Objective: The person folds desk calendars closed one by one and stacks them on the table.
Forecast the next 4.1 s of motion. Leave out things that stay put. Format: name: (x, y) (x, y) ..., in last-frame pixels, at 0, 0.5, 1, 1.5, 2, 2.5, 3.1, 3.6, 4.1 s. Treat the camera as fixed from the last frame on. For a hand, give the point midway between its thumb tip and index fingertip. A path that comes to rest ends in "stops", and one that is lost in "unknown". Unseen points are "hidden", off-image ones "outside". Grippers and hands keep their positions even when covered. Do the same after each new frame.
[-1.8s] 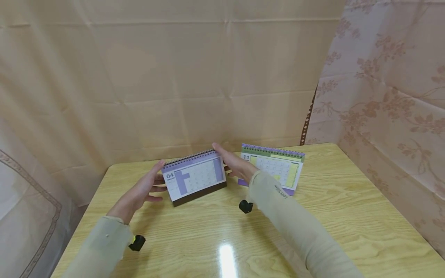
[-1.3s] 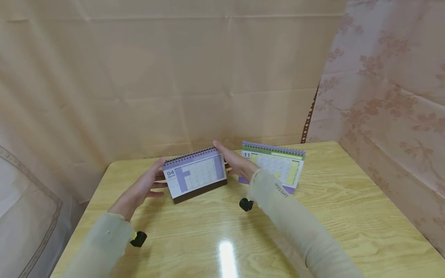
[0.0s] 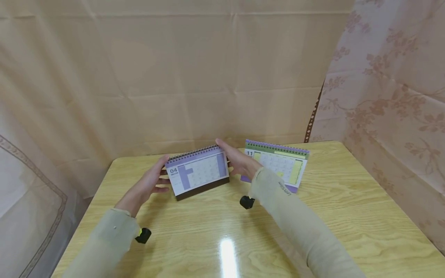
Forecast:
left hand: (171, 160) (172, 159) (172, 159) (172, 158) (172, 157) (168, 150) stops

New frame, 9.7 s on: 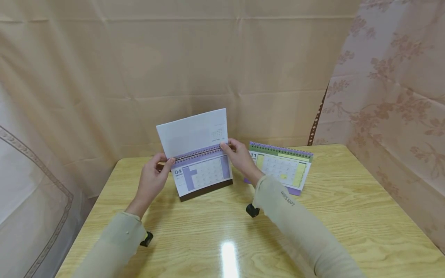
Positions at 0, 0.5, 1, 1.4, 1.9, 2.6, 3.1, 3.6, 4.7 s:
brown 2027 desk calendar: (198, 157) (199, 158) (199, 160) (200, 161) (201, 162) (203, 171) (203, 171) (203, 172) (207, 172)
left hand: (174, 160) (174, 161) (174, 161) (174, 161) (175, 162) (175, 161) (175, 162) (170, 164) (173, 170)
right hand: (221, 145) (222, 146) (221, 146) (222, 146) (222, 146) (224, 144) (231, 141) (232, 145) (231, 153)

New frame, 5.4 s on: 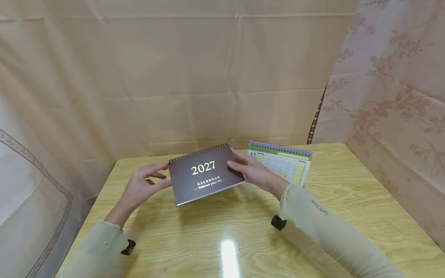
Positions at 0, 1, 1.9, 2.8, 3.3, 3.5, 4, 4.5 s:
left hand: (172, 173) (172, 174) (172, 175) (170, 172) (176, 177) (178, 178) (180, 182) (180, 183)

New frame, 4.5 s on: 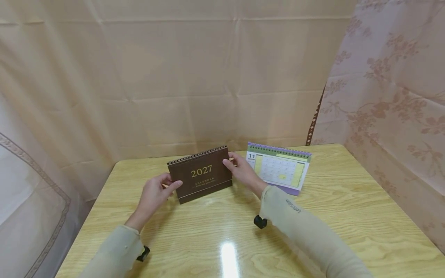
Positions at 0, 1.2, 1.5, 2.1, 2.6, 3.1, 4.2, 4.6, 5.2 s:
brown 2027 desk calendar: (201, 175) (201, 174) (200, 174) (200, 172) (206, 177) (218, 184) (229, 193) stops
left hand: (180, 184) (179, 183) (177, 180) (173, 173) (177, 172) (191, 178) (200, 190) (200, 189) (203, 185)
right hand: (224, 160) (224, 161) (225, 165) (227, 161) (235, 167) (248, 173) (259, 178) stops

